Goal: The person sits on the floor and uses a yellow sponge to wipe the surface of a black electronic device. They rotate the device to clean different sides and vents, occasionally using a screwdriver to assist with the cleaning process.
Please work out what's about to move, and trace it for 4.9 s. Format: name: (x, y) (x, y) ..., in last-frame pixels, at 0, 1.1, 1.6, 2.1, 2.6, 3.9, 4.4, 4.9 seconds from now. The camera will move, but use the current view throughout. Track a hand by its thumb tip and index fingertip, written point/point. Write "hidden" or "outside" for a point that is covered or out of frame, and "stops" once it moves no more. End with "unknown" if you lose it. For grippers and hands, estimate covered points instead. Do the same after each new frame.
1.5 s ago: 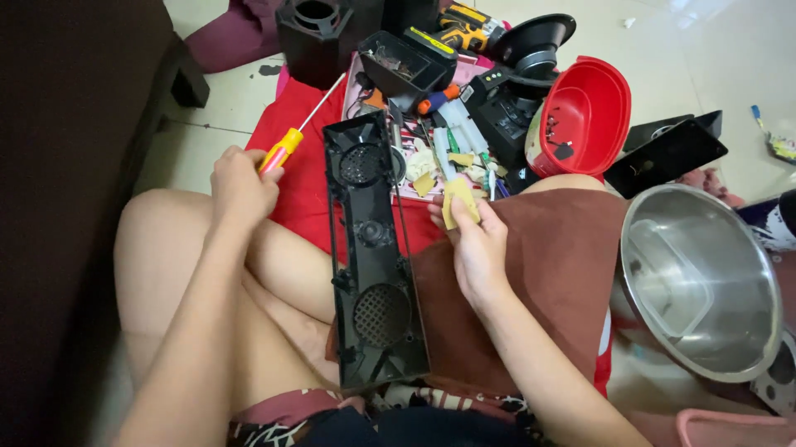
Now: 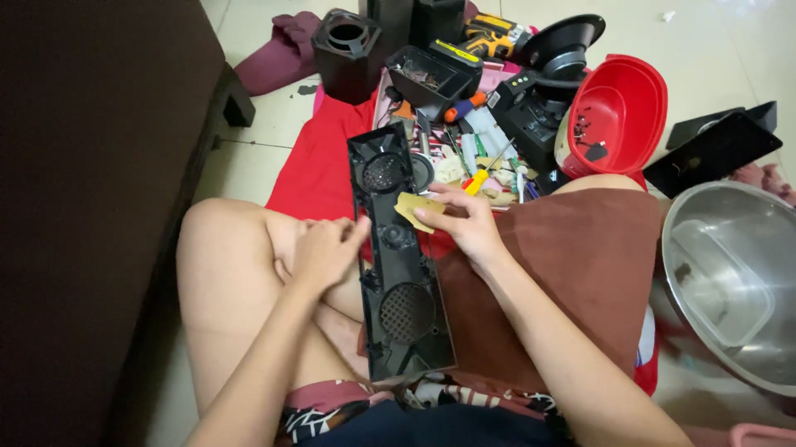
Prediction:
flat yellow sponge piece: (419, 210) (393, 214) (397, 206) (393, 246) (395, 262) stops
left hand: (369, 218)/(358, 236) (366, 235)/(348, 240) (367, 232)/(349, 238) (361, 231)/(343, 237) (360, 227)/(346, 235) stops
right hand: (418, 212)/(427, 201) (402, 215)/(403, 212) (406, 208)/(410, 205) (387, 243)/(398, 234) (389, 261)/(398, 252) (391, 257)/(393, 253) stops

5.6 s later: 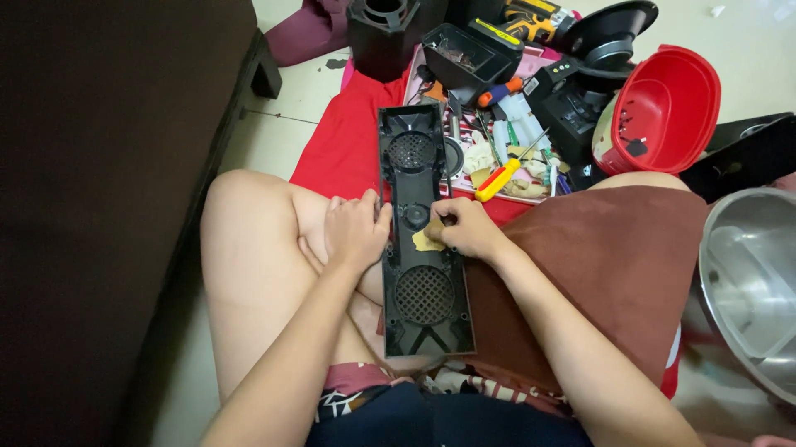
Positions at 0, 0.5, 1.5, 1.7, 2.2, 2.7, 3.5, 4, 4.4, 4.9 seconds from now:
flat yellow sponge piece: (428, 236) (475, 179) (457, 197) (479, 172) (473, 183) (460, 188) (471, 172) (446, 196) (464, 177) (455, 185)
right hand: (428, 235)/(431, 233) (478, 174)/(485, 174) (461, 190)/(465, 191) (488, 166)/(487, 168) (478, 173)/(481, 174) (467, 182)/(467, 177) (485, 173)/(490, 157) (458, 198)/(458, 181) (475, 178)/(478, 159) (464, 188)/(468, 168)

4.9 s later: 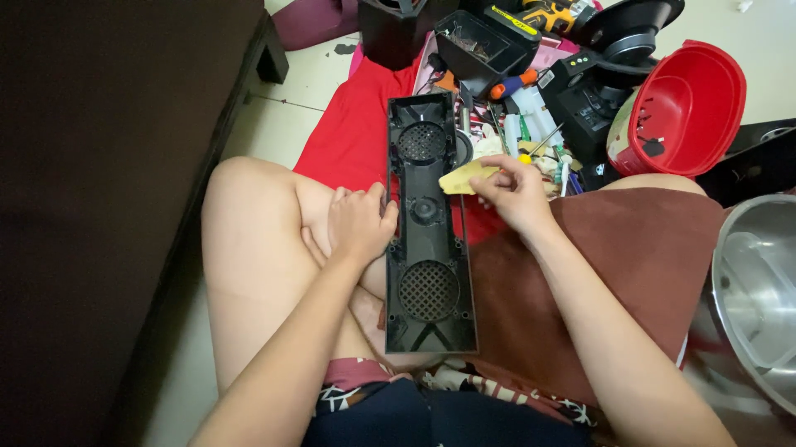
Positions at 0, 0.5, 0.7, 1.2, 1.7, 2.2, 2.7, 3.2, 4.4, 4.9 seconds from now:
flat yellow sponge piece: (464, 179) (467, 177) (454, 189) (470, 177) (473, 175) (459, 199) (465, 190) (464, 202) (462, 200) (471, 176)
right hand: (473, 183)/(478, 162) (477, 179)/(480, 158) (467, 191)/(467, 170) (480, 180)/(483, 161) (486, 176)/(488, 158) (472, 198)/(471, 177) (474, 191)/(475, 173) (476, 202)/(475, 180) (471, 200)/(471, 178) (489, 175)/(495, 168)

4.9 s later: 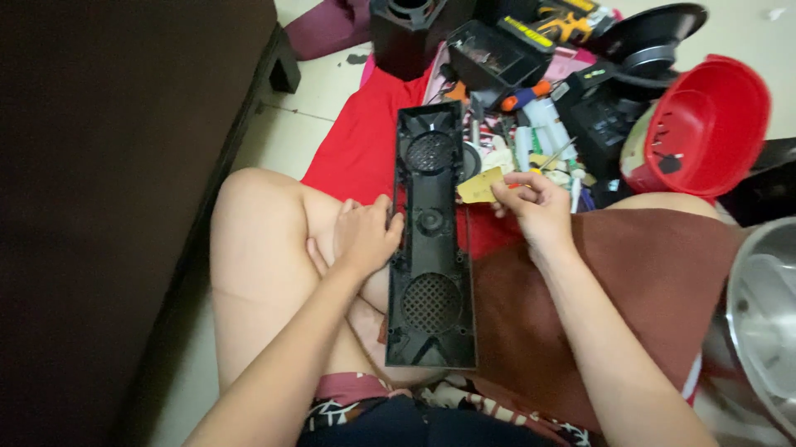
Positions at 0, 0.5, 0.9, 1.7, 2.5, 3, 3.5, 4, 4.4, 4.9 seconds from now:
long black speaker panel: (430, 233) (437, 230) (444, 222) (457, 221) (448, 221) (449, 225) (455, 224) (457, 219) stops
flat yellow sponge piece: (479, 186) (427, 206) (434, 187) (449, 182) (459, 139) (469, 128) (425, 194) (476, 176) (436, 235) (423, 253)
left hand: (399, 217)/(386, 221) (392, 216)/(400, 194) (410, 209)/(421, 188) (424, 211)/(435, 185) (421, 214)/(435, 190) (426, 214)/(438, 192) (430, 211)/(434, 190) (410, 193)/(441, 207) (413, 196)/(437, 199) (417, 203)/(438, 208)
right hand: (497, 186)/(504, 179) (440, 200)/(446, 185) (447, 184)/(449, 173) (458, 180)/(465, 171) (473, 140)/(480, 138) (484, 129)/(492, 129) (439, 198)/(449, 191) (488, 175)/(494, 177) (445, 231)/(450, 232) (434, 250)/(438, 254)

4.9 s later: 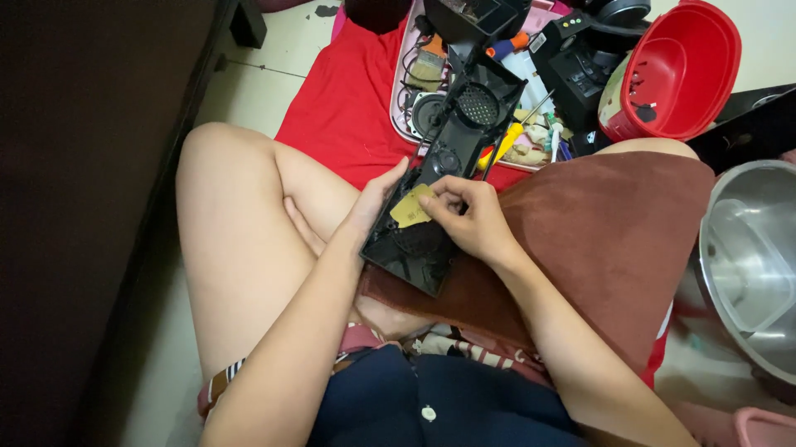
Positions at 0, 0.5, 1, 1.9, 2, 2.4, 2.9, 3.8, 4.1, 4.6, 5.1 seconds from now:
left hand: (403, 161)/(422, 168) (405, 164)/(423, 173) (407, 165)/(426, 174) (408, 164)/(426, 172) (409, 162)/(427, 171) (408, 164)/(426, 172) (410, 164)/(428, 175) (412, 167)/(429, 173) (414, 165)/(432, 174) stops
right hand: (423, 202)/(427, 206) (423, 213)/(423, 204) (426, 197)/(428, 197) (424, 198)/(426, 196) (412, 214)/(416, 209) (414, 213)/(416, 208) (413, 214)/(414, 213) (416, 210)/(417, 206) (410, 213)/(412, 207) (414, 206)/(414, 201) (417, 201)/(419, 198)

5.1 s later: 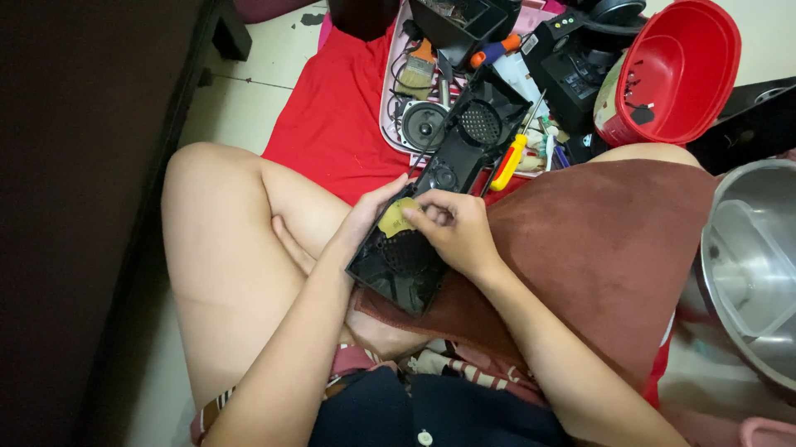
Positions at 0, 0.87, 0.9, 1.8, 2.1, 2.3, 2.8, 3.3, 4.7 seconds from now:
long black speaker panel: (439, 186) (436, 191) (437, 191) (438, 190) (441, 189) (427, 206) (372, 152) (320, 158) (360, 138)
flat yellow sponge piece: (398, 217) (389, 242) (389, 243) (398, 230) (410, 263) (424, 228) (488, 160) (488, 135) (483, 132)
left hand: (410, 174)/(429, 182) (408, 184)/(427, 191) (408, 186)/(425, 192) (403, 168)/(430, 195) (405, 171)/(434, 182) (423, 179)/(444, 182) (373, 126)/(391, 152) (371, 137)/(300, 164) (302, 139)/(305, 164)
right hand: (409, 216)/(410, 212) (402, 239)/(402, 235) (402, 241)/(402, 237) (406, 239)/(410, 233) (417, 261)/(420, 259) (435, 227)/(441, 224) (492, 153)/(506, 160) (497, 134)/(516, 144) (490, 125)/(510, 153)

